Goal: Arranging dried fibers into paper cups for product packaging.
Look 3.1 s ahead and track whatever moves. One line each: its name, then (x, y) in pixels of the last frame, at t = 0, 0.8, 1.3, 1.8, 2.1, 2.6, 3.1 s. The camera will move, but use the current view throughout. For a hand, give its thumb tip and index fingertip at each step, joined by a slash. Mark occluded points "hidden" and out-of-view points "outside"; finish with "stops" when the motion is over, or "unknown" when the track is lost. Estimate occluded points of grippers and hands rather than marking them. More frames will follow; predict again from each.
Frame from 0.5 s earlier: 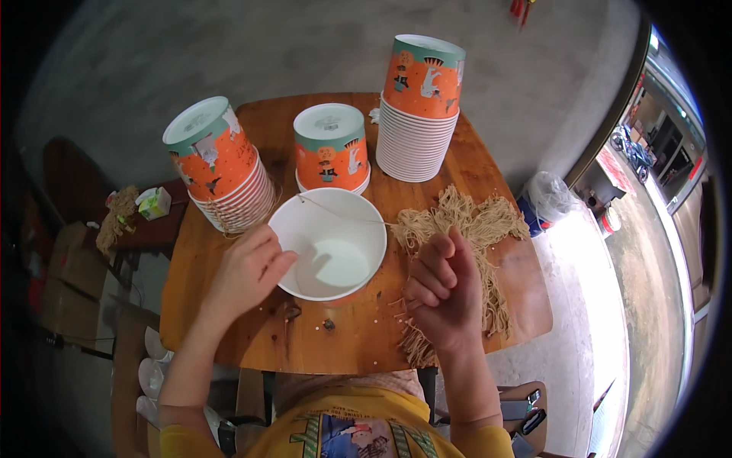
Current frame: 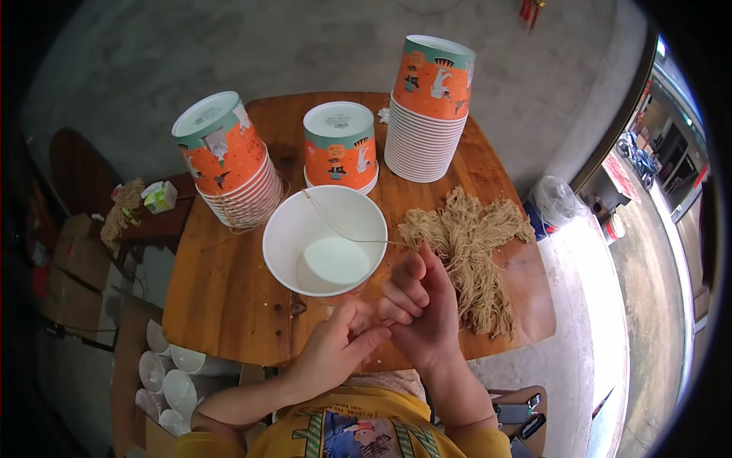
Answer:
left hand: (383, 335)/(371, 314) (345, 328)/(345, 327) (345, 330)/(339, 329) (341, 332)/(334, 327) (329, 301)/(330, 286) (337, 303)/(338, 286) (338, 289)/(347, 270)
right hand: (429, 248)/(427, 273) (362, 335)/(363, 321) (360, 330)/(364, 322) (352, 335)/(354, 328) (355, 309)/(368, 312) (351, 306)/(367, 306) (351, 300)/(365, 302)

